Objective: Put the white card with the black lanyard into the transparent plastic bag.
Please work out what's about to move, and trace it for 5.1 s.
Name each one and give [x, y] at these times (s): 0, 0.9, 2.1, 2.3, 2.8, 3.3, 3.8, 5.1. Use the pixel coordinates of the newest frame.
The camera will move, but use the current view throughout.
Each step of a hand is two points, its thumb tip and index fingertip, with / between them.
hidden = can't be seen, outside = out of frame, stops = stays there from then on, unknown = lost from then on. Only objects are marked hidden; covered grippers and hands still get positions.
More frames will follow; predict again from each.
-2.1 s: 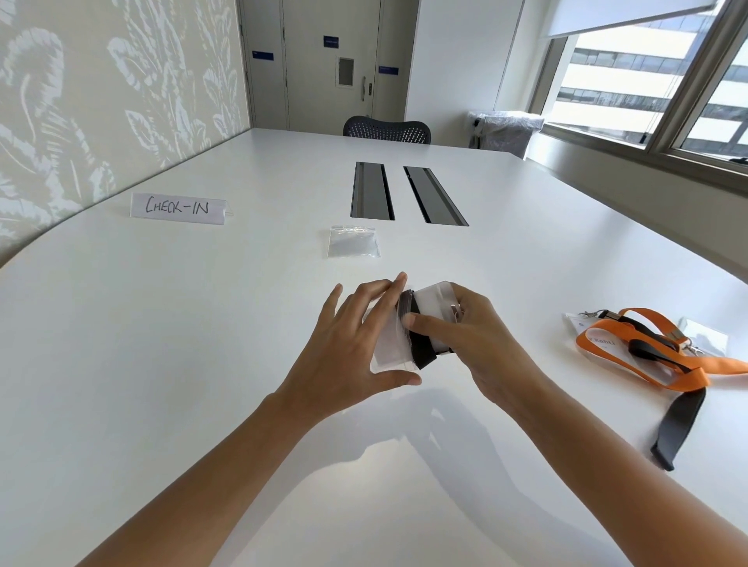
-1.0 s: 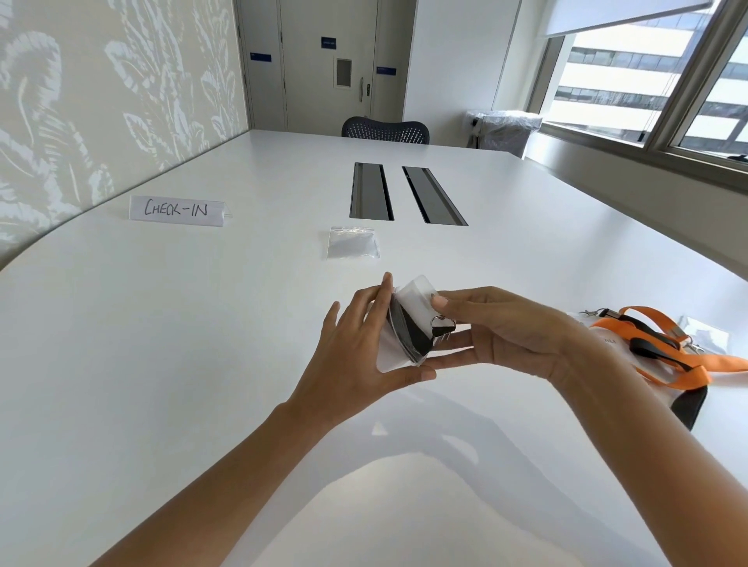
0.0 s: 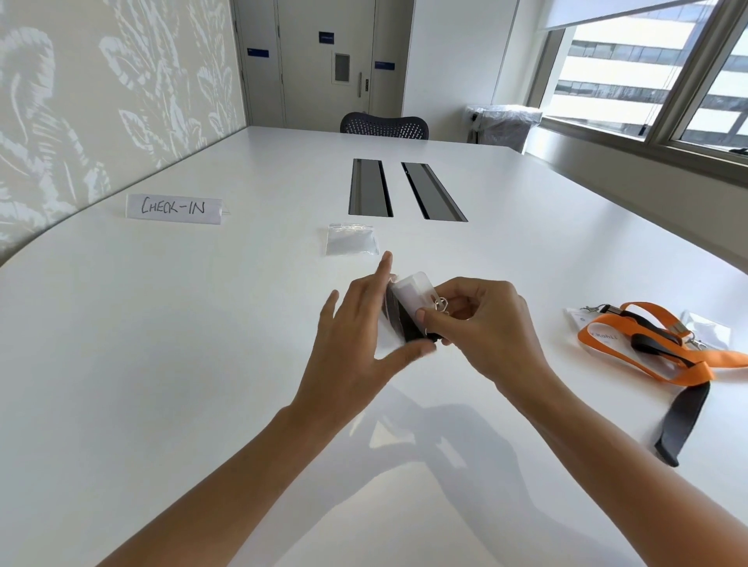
white card with black lanyard: [404, 313] [397, 330] [393, 341] [388, 339] [383, 341] [392, 335] [388, 348] [395, 374]
transparent plastic bag: [389, 327] [384, 348] [379, 378] [377, 380] [374, 381] [389, 381] [395, 389] [416, 404]
left hand: [430, 332]/[391, 256] [366, 297]/[371, 302] [358, 292]/[365, 297] [352, 292]/[361, 299] [343, 293]/[351, 298] [378, 298]/[385, 275] [389, 293]/[374, 294] [394, 305]/[382, 308]
right hand: [423, 314]/[424, 311] [415, 326]/[427, 328] [415, 326]/[411, 327] [425, 324]/[417, 324] [419, 336]/[412, 318] [424, 321]/[424, 310] [409, 328]/[414, 326] [402, 331]/[394, 333]

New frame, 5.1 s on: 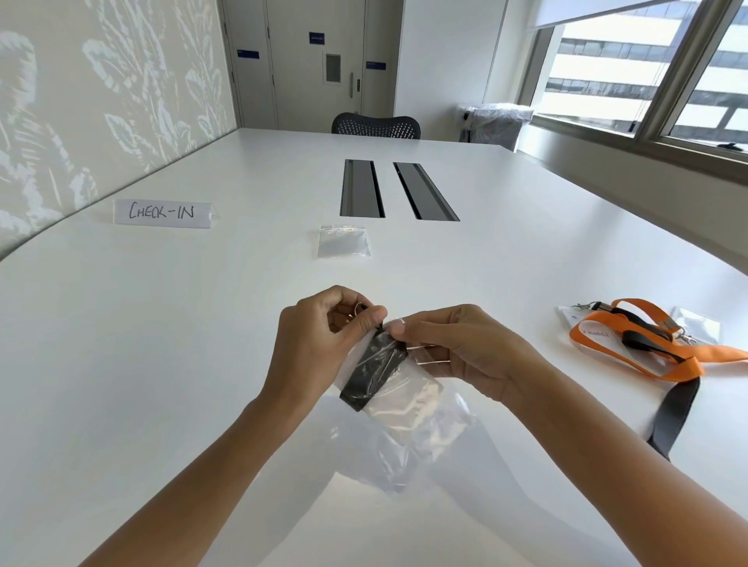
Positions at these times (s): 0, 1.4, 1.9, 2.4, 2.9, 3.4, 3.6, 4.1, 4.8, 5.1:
white card with black lanyard: [386, 379] [414, 395] [413, 388] [417, 430] [424, 476] [425, 476] [422, 479] [377, 455] [375, 422] [366, 418]
transparent plastic bag: [407, 408] [422, 407] [421, 401] [426, 441] [433, 485] [434, 485] [433, 490] [380, 476] [380, 440] [374, 437]
left hand: [383, 308]/[372, 312] [380, 299]/[391, 321] [398, 321]/[401, 303] [409, 338]/[407, 331] [432, 398]/[409, 377] [403, 420]/[382, 414] [401, 415]/[388, 415] [406, 374]/[395, 383] [385, 341]/[370, 350] [383, 328]/[369, 341]
right hand: [392, 334]/[384, 337] [400, 308]/[406, 311] [410, 302]/[410, 310] [400, 308]/[397, 315] [396, 330]/[395, 335] [404, 413]/[393, 386] [407, 419]/[398, 399] [420, 399]/[421, 398] [409, 371]/[415, 356] [405, 367]/[417, 362]

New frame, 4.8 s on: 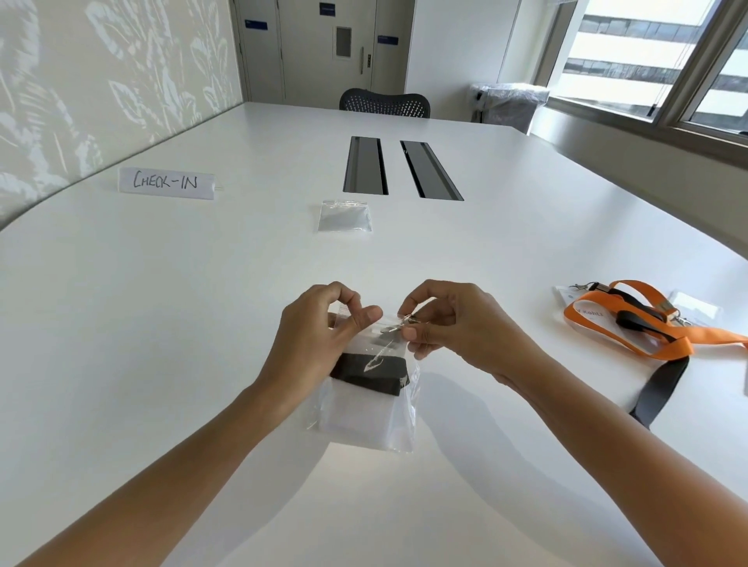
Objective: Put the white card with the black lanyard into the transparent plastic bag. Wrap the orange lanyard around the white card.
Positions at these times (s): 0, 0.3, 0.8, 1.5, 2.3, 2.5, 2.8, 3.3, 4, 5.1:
white card with black lanyard: [367, 387] [359, 383] [363, 373] [286, 352] [102, 302] [104, 322] [116, 314] stops
transparent plastic bag: [366, 394] [358, 391] [363, 380] [282, 361] [91, 305] [94, 325] stops
white card with orange lanyard: [727, 338] [727, 338] [727, 338] [727, 338] [727, 338] [727, 338] [727, 338] [727, 338] [727, 338] outside
left hand: [377, 306]/[362, 315] [375, 294]/[362, 306] [366, 290]/[354, 301] [278, 256]/[270, 256] [144, 370]/[139, 317] [137, 368]/[133, 315] [144, 369]/[171, 326] [228, 354]/[275, 322] [493, 370]/[499, 335] [550, 360]/[549, 328]
right hand: [400, 336]/[407, 323] [396, 332]/[407, 327] [396, 325]/[402, 313] [326, 296]/[334, 298] [147, 267]/[149, 264] [145, 284]/[155, 280] [168, 270]/[160, 272] [275, 282]/[265, 285] [585, 325]/[574, 318] [731, 341]/[736, 334]

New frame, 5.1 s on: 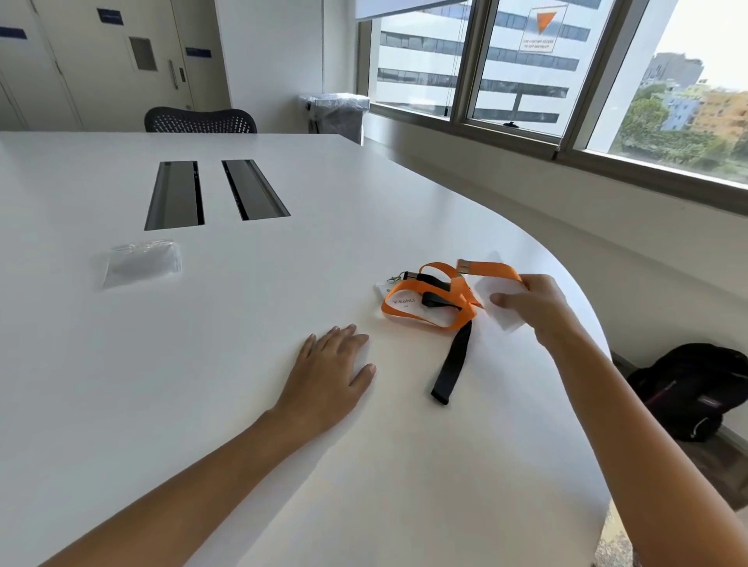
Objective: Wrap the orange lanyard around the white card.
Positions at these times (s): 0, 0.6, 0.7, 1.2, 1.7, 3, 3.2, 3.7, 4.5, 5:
white card with orange lanyard: [503, 297] [413, 188] [401, 184] [393, 206] [266, 281] [237, 250] [240, 240] [227, 234] [185, 318] [178, 276]
left hand: [369, 360]/[367, 328] [418, 302]/[405, 274] [419, 299]/[399, 278] [363, 267]/[323, 254] [144, 262]/[160, 269] [206, 290]/[239, 285] [226, 291]/[255, 300] [232, 292]/[260, 309] [173, 254]/[205, 252] [171, 312]/[186, 305]
right hand: [496, 297]/[499, 290] [409, 207]/[406, 184] [397, 204]/[390, 185] [379, 209]/[376, 203] [272, 277]/[265, 276] [276, 238]/[282, 254] [276, 239]/[273, 249] [270, 249]/[284, 242] [256, 309]/[241, 306] [227, 290]/[244, 273]

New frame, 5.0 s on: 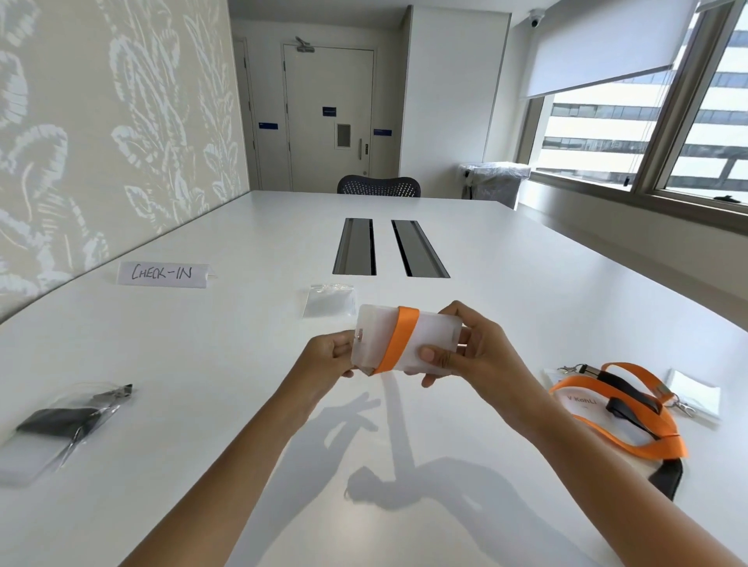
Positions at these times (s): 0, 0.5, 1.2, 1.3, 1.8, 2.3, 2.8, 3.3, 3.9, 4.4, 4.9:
white card with orange lanyard: [406, 340] [424, 319] [470, 290] [473, 289] [436, 338] [432, 350] [439, 351] [397, 400] [431, 321] [469, 303] [480, 301]
left hand: [360, 356]/[372, 353] [417, 364]/[419, 363] [422, 359]/[442, 375] [420, 357]/[442, 378] [393, 312]/[415, 336] [347, 267]/[372, 296] [358, 271]/[380, 302] [348, 279]/[366, 274] [394, 351]/[389, 344] [422, 369]/[422, 367] [414, 359]/[410, 356]
right hand: [421, 352]/[436, 340] [438, 332]/[449, 320] [479, 303]/[490, 291] [483, 302]/[496, 291] [458, 338]/[452, 337] [448, 355]/[450, 342] [452, 359]/[461, 347] [417, 396]/[419, 381] [442, 335]/[455, 321] [476, 317]/[490, 305] [487, 313]/[498, 303]

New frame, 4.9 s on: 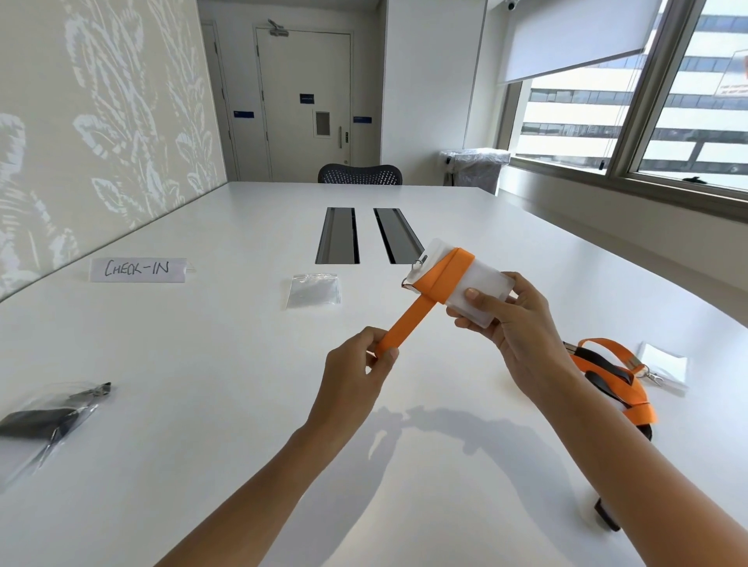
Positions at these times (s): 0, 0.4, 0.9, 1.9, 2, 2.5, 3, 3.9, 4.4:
white card with orange lanyard: [460, 283] [474, 285] [479, 286] [439, 314] [426, 322] [397, 352] [391, 347] [421, 316] [393, 341]
left hand: [397, 343]/[393, 340] [388, 341]/[381, 325] [390, 338]/[373, 337] [392, 294]/[402, 317] [394, 293]/[396, 311] [370, 301]/[370, 271] [340, 281]/[365, 286] [402, 331]/[421, 357] [365, 318]/[374, 346]
right hand: [467, 294]/[478, 284] [479, 298]/[480, 291] [484, 300]/[488, 293] [451, 328]/[462, 316] [438, 334]/[449, 322] [412, 353]/[419, 339] [406, 353]/[416, 338] [440, 323]/[443, 314] [428, 346]/[404, 351]

